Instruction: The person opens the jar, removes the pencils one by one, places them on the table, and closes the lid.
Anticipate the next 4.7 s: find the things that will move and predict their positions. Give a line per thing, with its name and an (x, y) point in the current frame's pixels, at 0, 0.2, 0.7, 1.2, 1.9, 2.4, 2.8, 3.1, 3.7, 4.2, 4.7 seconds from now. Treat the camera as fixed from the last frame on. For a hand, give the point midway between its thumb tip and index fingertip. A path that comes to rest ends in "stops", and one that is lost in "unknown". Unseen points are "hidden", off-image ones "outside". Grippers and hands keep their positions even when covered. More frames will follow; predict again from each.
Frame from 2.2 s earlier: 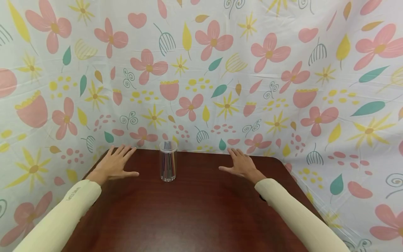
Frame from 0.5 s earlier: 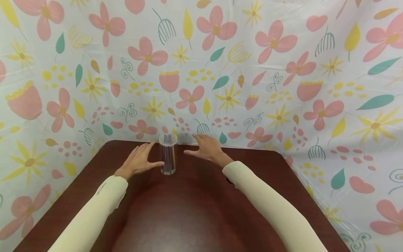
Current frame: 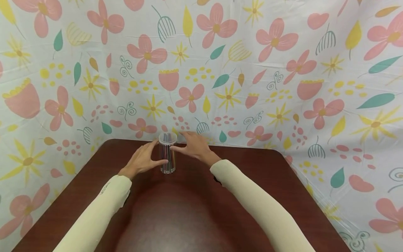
right hand: (181, 140) (177, 139) (173, 138) stops

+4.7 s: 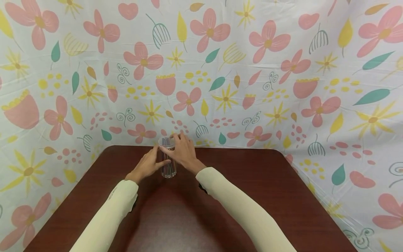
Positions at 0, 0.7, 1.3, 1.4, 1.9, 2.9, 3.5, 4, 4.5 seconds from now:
clear round jar lid: (167, 142) (166, 142) (170, 139) (173, 139) (186, 142) (187, 167) (187, 171) stops
right hand: (172, 143) (173, 142) (177, 138) (179, 138) (190, 141) (192, 168) (193, 172) (193, 160) (184, 139)

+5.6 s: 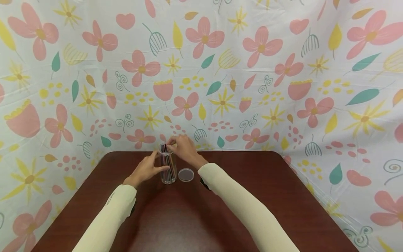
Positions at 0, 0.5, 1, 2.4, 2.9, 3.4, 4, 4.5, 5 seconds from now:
yellow pencil: (171, 163) (169, 154) (172, 138) (198, 170) (196, 179) (195, 184) stops
right hand: (173, 145) (172, 132) (179, 115) (205, 149) (202, 160) (201, 165) (200, 161) (194, 148) (180, 138)

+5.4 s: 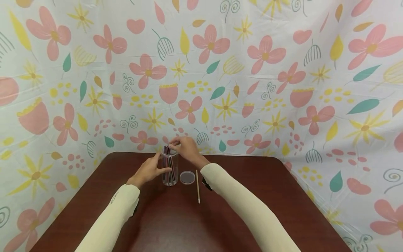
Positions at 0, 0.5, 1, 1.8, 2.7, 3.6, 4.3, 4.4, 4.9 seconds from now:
dark green pencil: hidden hidden (171, 165) (172, 158) (176, 142) (192, 130) (199, 160) (201, 165) (203, 181)
right hand: (176, 145) (173, 148) (174, 149) (179, 138) (185, 120) (199, 107) (205, 138) (206, 143) (209, 160)

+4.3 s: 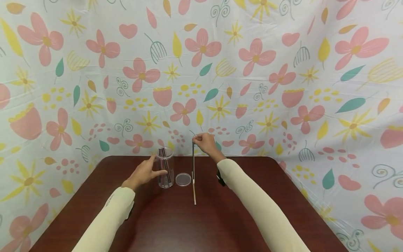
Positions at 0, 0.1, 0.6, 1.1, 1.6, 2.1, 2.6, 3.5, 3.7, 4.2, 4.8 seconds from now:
dark green pencil: (193, 161) (195, 166) (198, 182) (197, 186) (196, 188) stops
right hand: (199, 139) (201, 144) (204, 161) (203, 167) (201, 170) (201, 171) (197, 159) (177, 146) (172, 147) (166, 149) (167, 151)

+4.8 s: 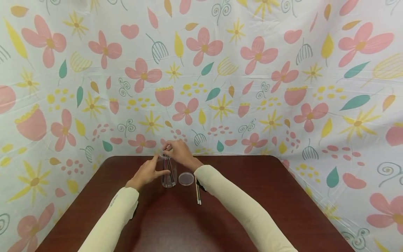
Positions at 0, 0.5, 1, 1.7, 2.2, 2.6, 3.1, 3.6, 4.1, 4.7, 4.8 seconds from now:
blue pencil: (169, 165) (168, 162) (169, 148) (180, 132) (191, 132) (199, 147) (204, 165) (203, 176) (201, 182) (200, 186) (200, 186)
right hand: (170, 151) (172, 145) (178, 129) (191, 111) (202, 110) (208, 125) (212, 144) (210, 157) (208, 165) (204, 170) (204, 170)

